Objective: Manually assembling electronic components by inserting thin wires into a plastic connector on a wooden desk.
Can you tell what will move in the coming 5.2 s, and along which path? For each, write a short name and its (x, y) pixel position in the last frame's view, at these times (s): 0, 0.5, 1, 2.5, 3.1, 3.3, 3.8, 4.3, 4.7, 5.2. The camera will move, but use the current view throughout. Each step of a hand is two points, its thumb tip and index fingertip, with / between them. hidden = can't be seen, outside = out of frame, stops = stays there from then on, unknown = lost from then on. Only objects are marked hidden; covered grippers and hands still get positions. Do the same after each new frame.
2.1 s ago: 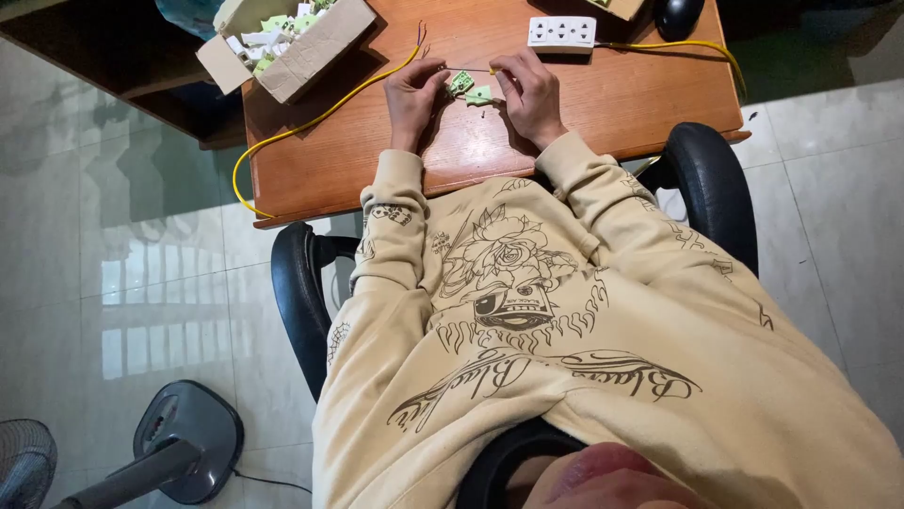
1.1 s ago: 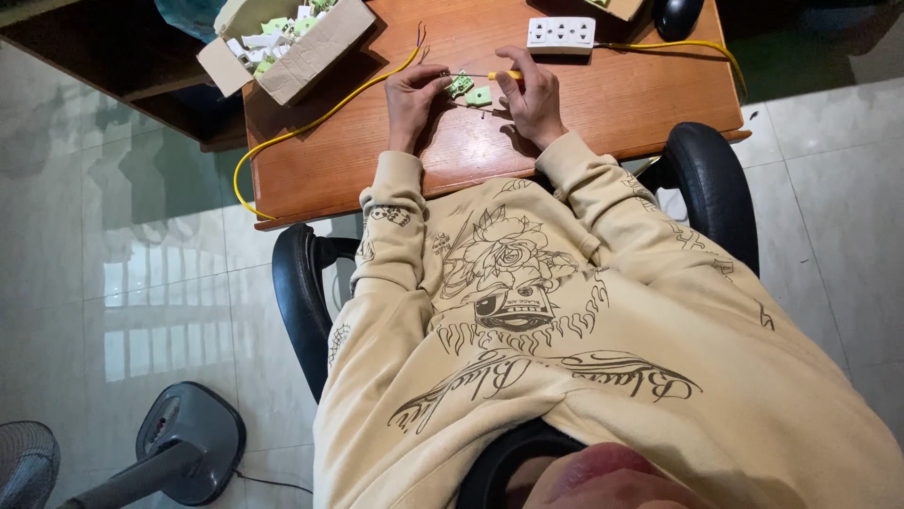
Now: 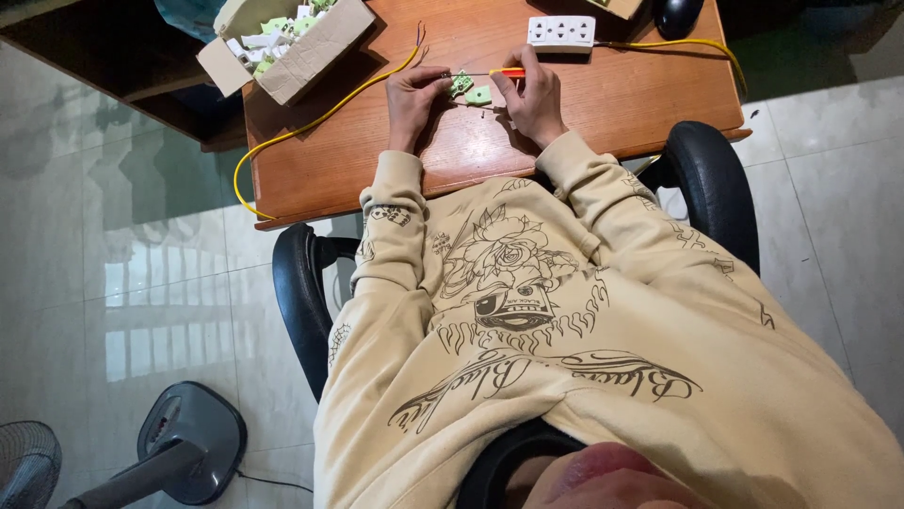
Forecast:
yellow and orange screwdriver: (493, 72) (494, 73) (494, 75) (494, 74) (494, 73) (494, 75) (495, 73) (496, 67) (501, 61) (506, 58)
left hand: (455, 79)/(450, 68) (455, 78)/(449, 67) (455, 79)/(450, 68) (456, 80)/(452, 69) (456, 80)/(452, 69) (456, 79)/(452, 67) (456, 79)/(454, 69) (445, 73)/(443, 61) (439, 79)/(446, 55) (487, 87)/(485, 74)
right hand: (491, 69)/(509, 69) (490, 70)/(509, 73) (493, 71)/(509, 75) (491, 70)/(508, 72) (492, 71)/(508, 63) (490, 69)/(509, 74) (488, 72)/(505, 70) (494, 65)/(507, 62) (500, 58)/(510, 59) (505, 54)/(517, 57)

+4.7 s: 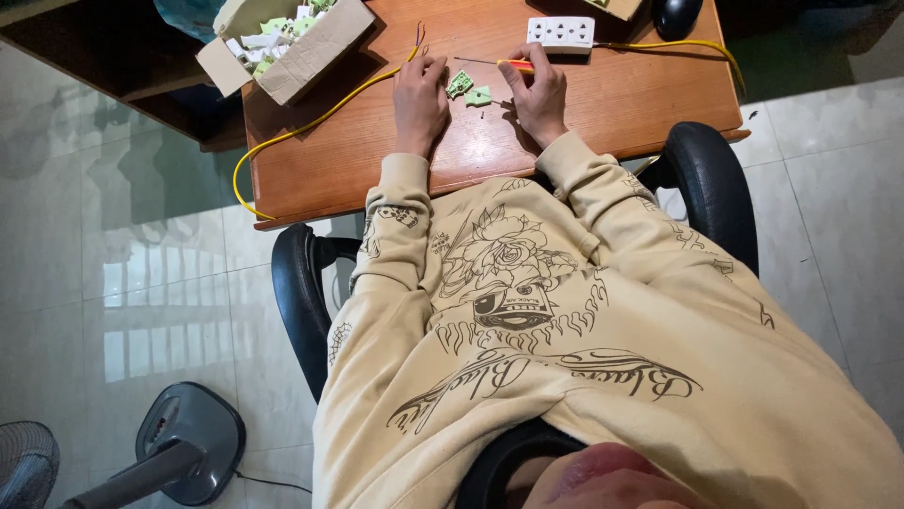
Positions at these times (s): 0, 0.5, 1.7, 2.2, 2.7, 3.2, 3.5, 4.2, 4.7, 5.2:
yellow and orange screwdriver: (500, 62) (505, 60) (515, 51) (512, 54) (503, 63) (496, 75) stops
green plug housing base: (459, 85) hidden (446, 70) (455, 72) stops
green plug housing cover: (479, 96) (483, 88) (469, 74) (478, 86) stops
left hand: (438, 80)/(445, 56) (486, 88)/(484, 75) (459, 86)/(457, 79) (458, 83)/(455, 79) (453, 79)/(450, 66) (450, 78)/(450, 73) (457, 85)/(457, 76) stops
right hand: (500, 60)/(510, 60) (504, 55)/(516, 59) (518, 45)/(526, 54) (516, 46)/(525, 55) (505, 55)/(512, 60) (494, 67)/(504, 70) stops

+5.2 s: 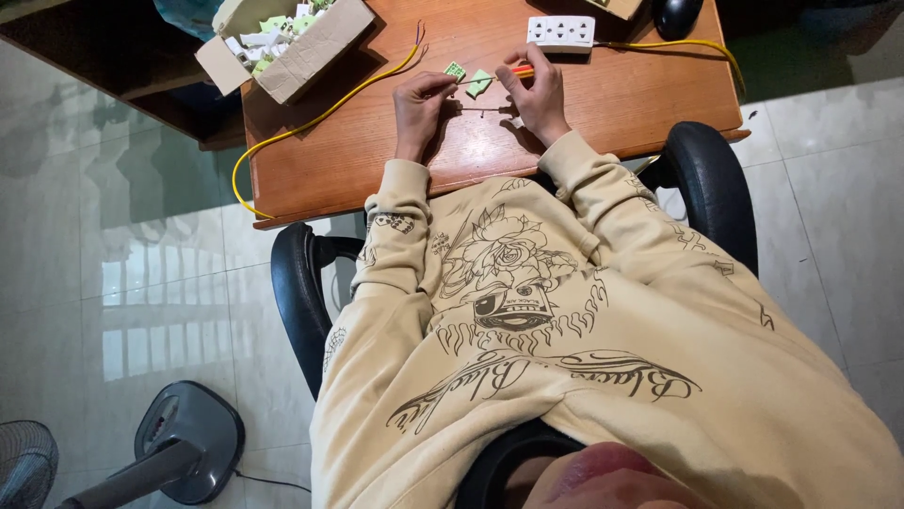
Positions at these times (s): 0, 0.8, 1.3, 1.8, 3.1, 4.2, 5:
yellow and orange screwdriver: (500, 75) (499, 77) (500, 77) (500, 76) (500, 78) (503, 71) (475, 57)
left hand: (460, 86)/(459, 77) (459, 88)/(459, 78) (460, 88)/(459, 77) (459, 88)/(459, 77) (460, 89)/(460, 78) (454, 82)/(455, 73) (455, 70)/(445, 48)
right hand: (497, 65)/(507, 64) (491, 71)/(510, 70) (492, 68)/(512, 75) (494, 69)/(511, 68) (494, 69)/(505, 63) (499, 64)/(507, 66) (454, 70)/(449, 63)

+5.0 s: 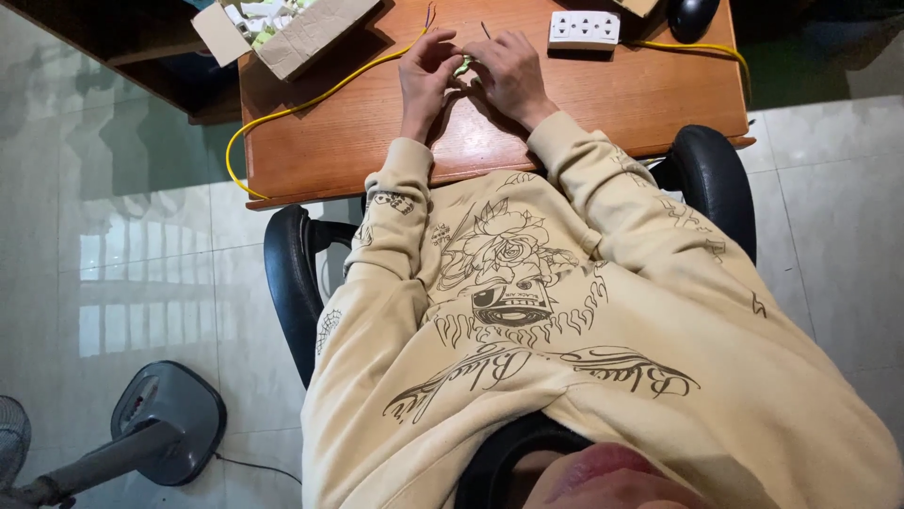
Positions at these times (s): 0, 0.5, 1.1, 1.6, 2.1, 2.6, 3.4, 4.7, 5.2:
left hand: (464, 57)/(456, 33) (458, 68)/(455, 41) (456, 66)/(455, 40) (457, 65)/(456, 42) (457, 66)/(456, 43) (443, 64)/(451, 33) (461, 59)/(460, 54) (462, 67)/(459, 56) (491, 88)/(486, 69)
right hand: (464, 57)/(459, 49) (465, 42)/(469, 28) (470, 50)/(465, 46) (468, 49)/(468, 45) (467, 47)/(467, 49) (468, 46)/(468, 39) (454, 68)/(465, 50) (475, 60)/(468, 59) (504, 37)/(486, 19)

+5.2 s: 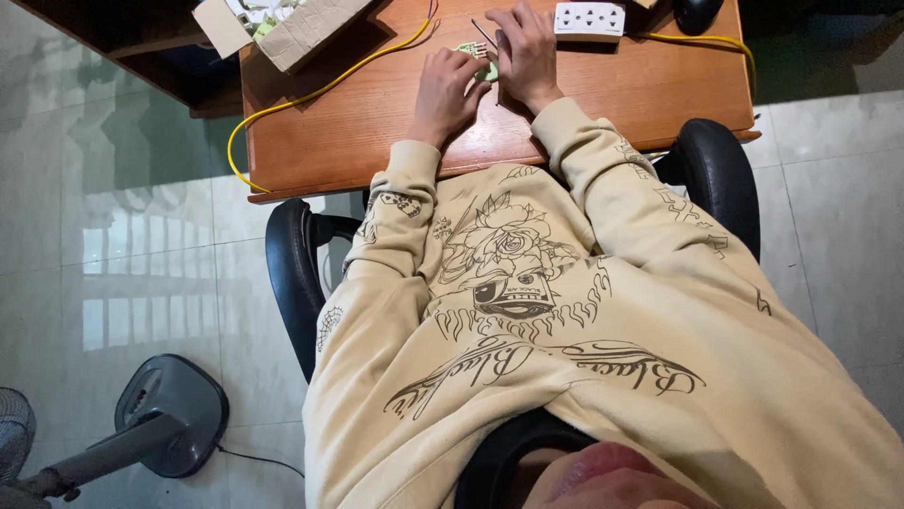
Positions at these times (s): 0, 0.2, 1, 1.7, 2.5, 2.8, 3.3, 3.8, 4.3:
green plug housing base: (468, 51) (466, 55) (467, 53) (463, 55) (477, 71) (478, 73) (486, 69) (490, 70) (520, 56)
green plug housing cover: (487, 71) (480, 55) (468, 49) (464, 52) (479, 71) (480, 73) (488, 71) (490, 74) (520, 61)
left hand: (492, 84)/(488, 65) (478, 65)/(476, 48) (457, 54)/(463, 39) (464, 65)/(458, 45) (487, 88)/(476, 73) (488, 89)/(477, 77) (486, 89)/(484, 77) (492, 91)/(488, 76) (435, 65)/(435, 48)
right hand: (505, 32)/(487, 15) (507, 35)/(489, 14) (507, 30)/(494, 11) (492, 106)/(500, 93) (495, 102)/(512, 97) (493, 104)/(508, 95) (477, 74)/(496, 74) (478, 77)/(502, 60) (519, 49)/(519, 24)

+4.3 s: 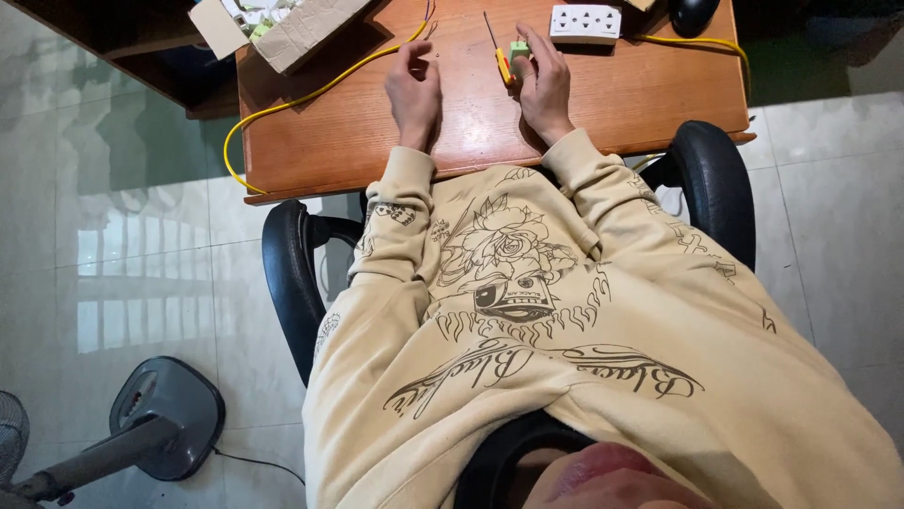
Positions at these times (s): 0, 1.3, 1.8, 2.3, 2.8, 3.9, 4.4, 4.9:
yellow and orange screwdriver: (499, 52) (499, 52) (501, 53) (496, 73) (501, 57) stops
green plug housing base: (518, 54) (498, 66) (480, 59) (444, 38) (448, 39) (457, 48) stops
green plug housing cover: (518, 58) (498, 70) (481, 60) (446, 38) (452, 40) (463, 48) stops
left hand: (434, 63)/(434, 45) (491, 67)/(498, 64) (490, 74)/(481, 66) (455, 48)/(442, 45) (457, 50)/(446, 48) (467, 59)/(455, 55) stops
right hand: (518, 47)/(518, 22) (493, 68)/(497, 51) (505, 58)/(499, 40) (499, 78)/(497, 62) (512, 56)/(504, 52) (511, 56)/(524, 64) stops

